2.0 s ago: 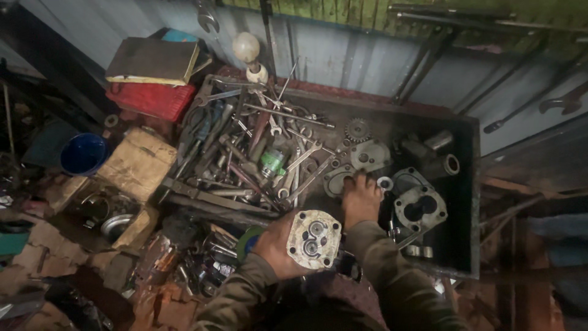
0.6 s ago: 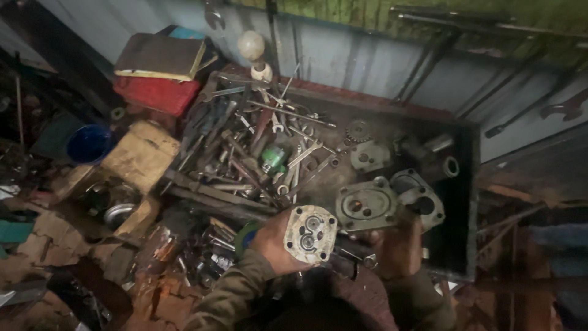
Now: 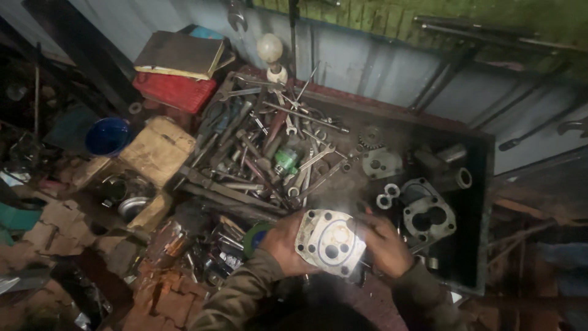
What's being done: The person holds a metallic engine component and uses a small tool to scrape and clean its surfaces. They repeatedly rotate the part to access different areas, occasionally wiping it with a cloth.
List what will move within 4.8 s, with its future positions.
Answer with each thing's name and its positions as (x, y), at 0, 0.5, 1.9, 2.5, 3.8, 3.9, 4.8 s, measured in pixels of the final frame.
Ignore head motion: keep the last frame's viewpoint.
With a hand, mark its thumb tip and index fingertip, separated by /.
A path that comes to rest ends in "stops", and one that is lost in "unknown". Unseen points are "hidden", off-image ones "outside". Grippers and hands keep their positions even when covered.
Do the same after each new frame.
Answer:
metal pump cover plate with oval groove: (336, 245) (322, 236) stops
right hand: (358, 226)/(351, 218) (333, 220)/(342, 216) (328, 234)/(346, 160) (316, 263)/(329, 199) (331, 270)/(346, 210) (334, 270)/(348, 212) (345, 180)/(346, 163)

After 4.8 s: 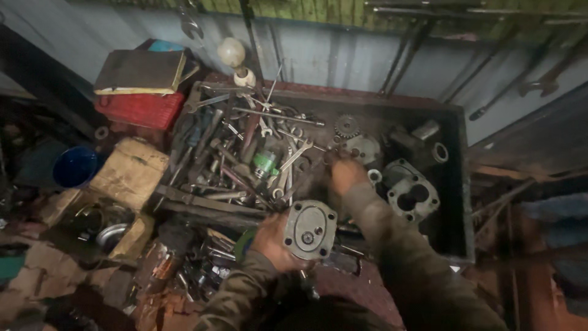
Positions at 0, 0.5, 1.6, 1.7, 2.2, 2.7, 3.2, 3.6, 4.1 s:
metal pump cover plate with oval groove: (311, 230) (313, 230) (314, 231) (314, 230) (307, 237) (305, 241) (303, 241) (333, 181) (335, 193)
small metal coupling sleeve: (330, 159) (334, 169) (323, 226) hidden hidden hidden hidden hidden hidden
right hand: (331, 176)/(329, 158) (326, 179)/(330, 165) (330, 243)/(326, 217) (345, 222)/(335, 198) (298, 276)/(310, 205) (294, 263)/(296, 204) (293, 268)/(284, 209) (321, 197)/(332, 160) (342, 209)/(337, 193)

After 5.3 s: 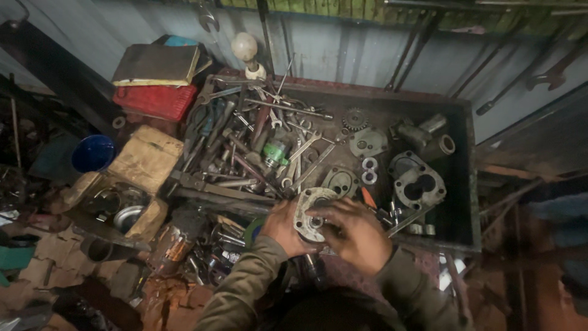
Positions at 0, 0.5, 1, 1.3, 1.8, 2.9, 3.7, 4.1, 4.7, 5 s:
metal gear pump body with four bolt holes: (316, 215) (315, 216) (316, 216) (317, 216) (308, 217) (312, 227) (318, 219) (317, 217) (316, 217) (308, 218)
metal pump cover plate with oval groove: (341, 183) (341, 183) (337, 183) (337, 180) (323, 201) (317, 217) (362, 189) (362, 191) (359, 205) (333, 220)
right hand: (322, 231)/(309, 212) (319, 233)/(310, 211) (343, 205)/(338, 175) (331, 202)/(332, 170) (325, 237)/(335, 191) (309, 247)/(313, 201) (397, 178)/(360, 173) (390, 193)/(365, 176) (348, 222)/(358, 185) (322, 249)/(330, 195)

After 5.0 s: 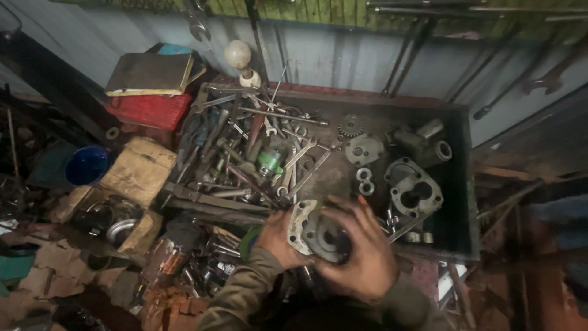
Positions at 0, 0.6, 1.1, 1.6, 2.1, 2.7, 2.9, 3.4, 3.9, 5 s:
metal gear pump body with four bolt holes: (305, 228) (306, 236) (306, 235) (305, 234) (301, 237) (308, 219) (309, 215) (310, 218) (311, 230) (308, 233)
metal pump cover plate with oval groove: (328, 235) (311, 231) (311, 229) (311, 228) (309, 226) (336, 223) (333, 228) (334, 226) (320, 219) (318, 225)
left hand: (317, 258)/(304, 205) (313, 248)/(301, 207) (310, 246)/(300, 205) (310, 250)/(298, 203) (314, 253)/(290, 209) (308, 241)/(306, 214) (309, 236)/(308, 212) (309, 239)/(308, 212) (312, 238)/(308, 211) (288, 233)/(295, 217)
right hand: (319, 264)/(326, 209) (301, 260)/(300, 213) (296, 258)/(316, 207) (299, 253)/(315, 199) (296, 252)/(318, 198) (313, 239)/(342, 201) (316, 250)/(341, 209) (316, 248)/(341, 208) (309, 244)/(324, 206) (304, 249)/(317, 212)

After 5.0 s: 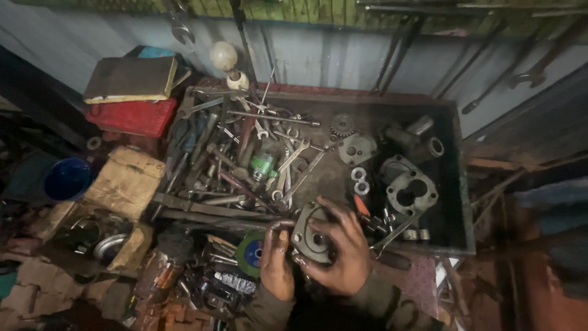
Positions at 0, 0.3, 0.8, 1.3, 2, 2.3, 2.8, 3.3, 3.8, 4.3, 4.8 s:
metal gear pump body with four bolt holes: (305, 241) (304, 245) (300, 252) (301, 246) (305, 249) (306, 247) (306, 236) stops
metal pump cover plate with oval groove: (315, 234) (312, 238) (308, 252) (307, 247) (304, 245) (303, 243) (301, 232) (296, 239) (298, 236) (300, 230) (302, 227)
left hand: (285, 242)/(291, 225) (284, 239)/(293, 229) (274, 230)/(296, 220) (266, 220)/(293, 210) (319, 252)/(289, 230) (320, 250)/(289, 231) (322, 252)/(290, 226) (315, 248)/(284, 225) (326, 257)/(289, 223) (322, 256)/(289, 221) (322, 250)/(289, 221)
right hand: (302, 258)/(314, 221) (299, 262)/(308, 225) (302, 282)/(300, 240) (297, 274)/(298, 236) (296, 268)/(296, 234) (295, 265)/(297, 229) (296, 258)/(287, 218) (295, 261)/(284, 216) (303, 264)/(281, 224) (303, 258)/(289, 221) (300, 259)/(305, 219)

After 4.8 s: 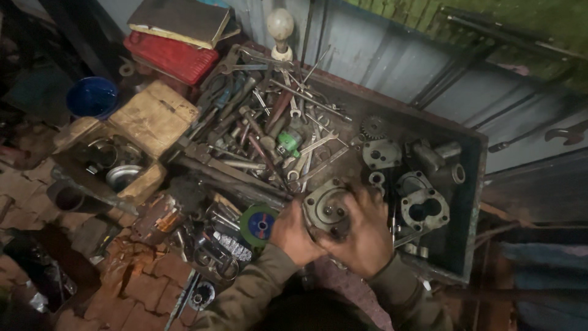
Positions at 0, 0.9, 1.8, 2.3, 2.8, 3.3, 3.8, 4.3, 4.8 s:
metal pump cover plate with oval groove: (329, 207) (394, 204) (363, 221) (354, 211) (342, 217) (335, 216) (373, 223) (365, 231) (389, 240)
right hand: (318, 237)/(334, 200) (403, 210)/(391, 191) (363, 201)/(354, 189) (343, 248)/(352, 183) (342, 254)/(342, 197) (342, 248)/(334, 198) (369, 245)/(368, 205) (352, 255)/(365, 211) (415, 240)/(379, 219)

